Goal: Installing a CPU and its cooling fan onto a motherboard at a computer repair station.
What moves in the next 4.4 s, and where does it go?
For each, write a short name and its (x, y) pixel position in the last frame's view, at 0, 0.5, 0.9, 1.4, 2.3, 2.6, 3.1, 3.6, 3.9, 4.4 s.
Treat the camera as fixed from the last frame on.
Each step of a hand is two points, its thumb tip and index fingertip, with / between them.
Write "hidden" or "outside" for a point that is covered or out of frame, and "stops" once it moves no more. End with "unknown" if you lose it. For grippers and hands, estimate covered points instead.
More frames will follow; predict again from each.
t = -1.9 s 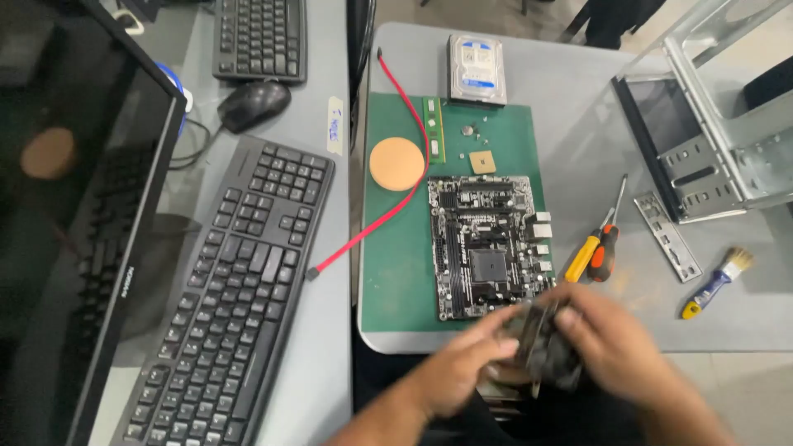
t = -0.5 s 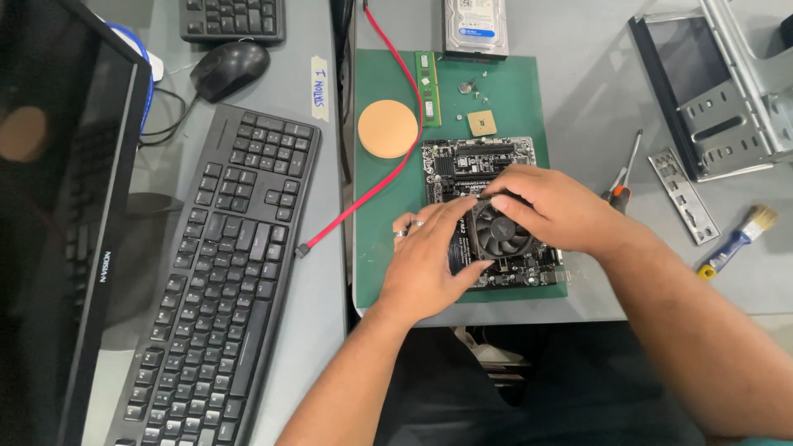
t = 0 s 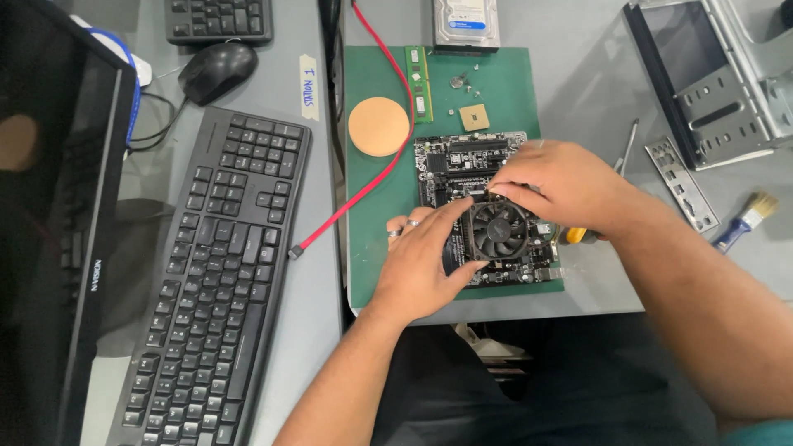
left hand: (475, 268)/(469, 200) (478, 269)/(471, 201) (479, 272)/(465, 209) (479, 270)/(467, 202) (495, 273)/(475, 202) (494, 268)/(475, 198) (497, 264)/(474, 196) stops
right hand: (495, 189)/(500, 192) (497, 188)/(505, 193) (496, 196)/(494, 192) (501, 197)/(502, 201) (502, 196)/(502, 203) (504, 196)/(509, 205) (505, 195)/(503, 193) (503, 194)/(502, 196) stops

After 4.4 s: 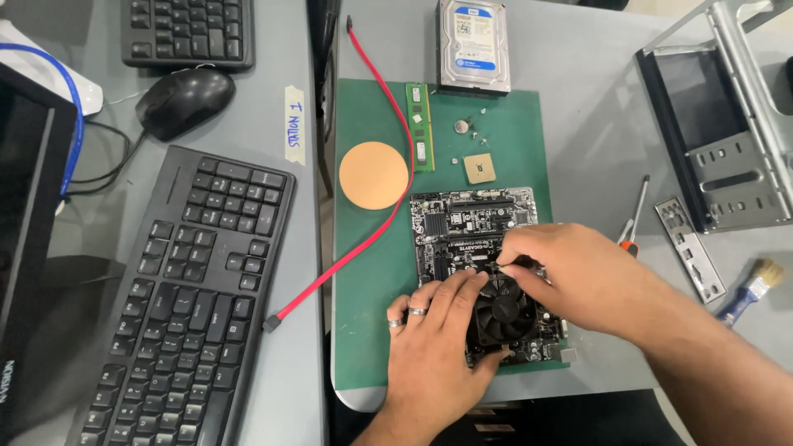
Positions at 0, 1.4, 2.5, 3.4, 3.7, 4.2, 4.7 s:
left hand: (504, 351)/(481, 278) (503, 357)/(481, 280) (504, 355)/(482, 274) (502, 359)/(480, 276) (498, 358)/(469, 269) (498, 356)/(473, 278) (485, 362)/(469, 271)
right hand: (509, 272)/(514, 277) (502, 276)/(496, 256) (502, 271)/(488, 268) (533, 268)/(523, 269) (500, 282)/(488, 277) (512, 269)/(496, 269) (502, 267)/(490, 273)

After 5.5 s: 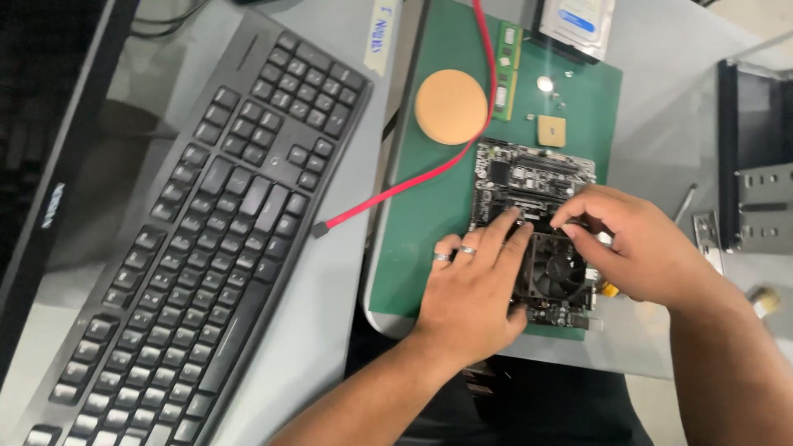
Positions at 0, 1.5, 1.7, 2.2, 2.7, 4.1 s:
left hand: (519, 309)/(525, 227) (530, 296)/(536, 248) (533, 293)/(539, 247) (536, 281)/(536, 243) (532, 299)/(534, 251) (529, 295)/(539, 221)
right hand: (571, 230)/(554, 228) (563, 227)/(559, 225) (569, 235)/(572, 235) (564, 243)/(565, 242) (565, 235)/(570, 235) (570, 214)/(551, 203)

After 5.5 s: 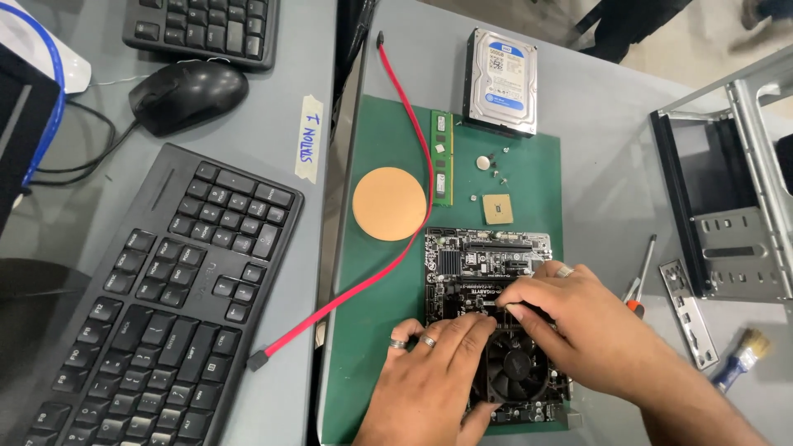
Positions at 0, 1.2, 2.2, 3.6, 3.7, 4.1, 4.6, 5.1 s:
left hand: (492, 408)/(487, 320) (491, 410)/(497, 326) (497, 411)/(498, 326) (490, 418)/(495, 332) (488, 419)/(497, 333) (497, 416)/(498, 334) (495, 418)/(501, 333) (503, 425)/(506, 321)
right hand: (515, 308)/(506, 322) (527, 314)/(506, 304) (524, 312)/(504, 317) (520, 313)/(506, 314) (523, 318)/(506, 311) (541, 437)/(539, 436) (511, 416)/(522, 430) (507, 412)/(526, 426)

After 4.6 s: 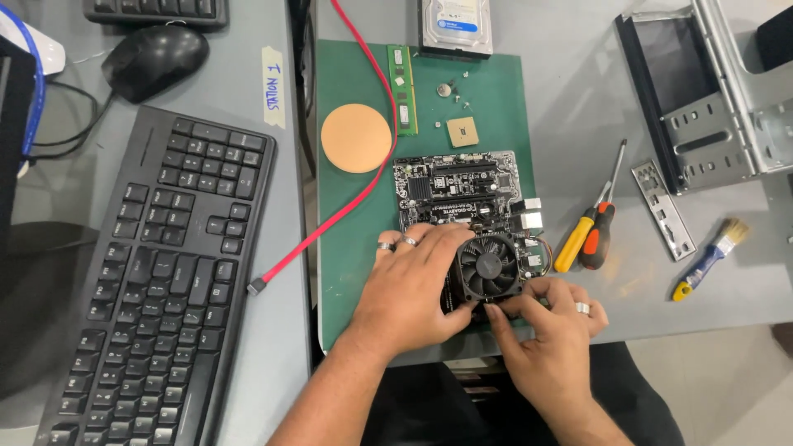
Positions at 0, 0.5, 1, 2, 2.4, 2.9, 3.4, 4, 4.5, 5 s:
right hand: (490, 310)/(502, 320) (487, 308)/(506, 318) (515, 309)/(512, 310) (507, 331)/(486, 309) (535, 265)/(525, 249) (559, 327)/(548, 330) (566, 274)/(549, 269) (522, 290)/(525, 278) (482, 314)/(494, 320) (493, 311)/(505, 327)

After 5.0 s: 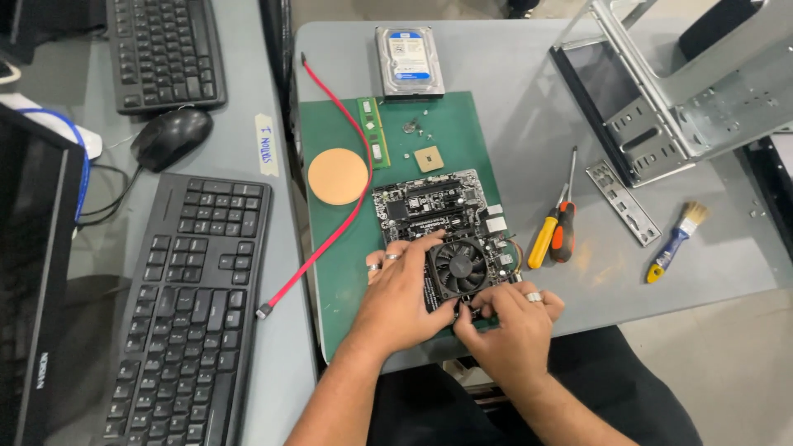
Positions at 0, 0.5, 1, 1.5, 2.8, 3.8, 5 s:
left hand: (452, 305)/(439, 238) (454, 305)/(444, 239) (459, 302)/(446, 236) (459, 304)/(447, 238) (459, 309)/(447, 235) (452, 253)/(460, 230) (453, 236)/(451, 239)

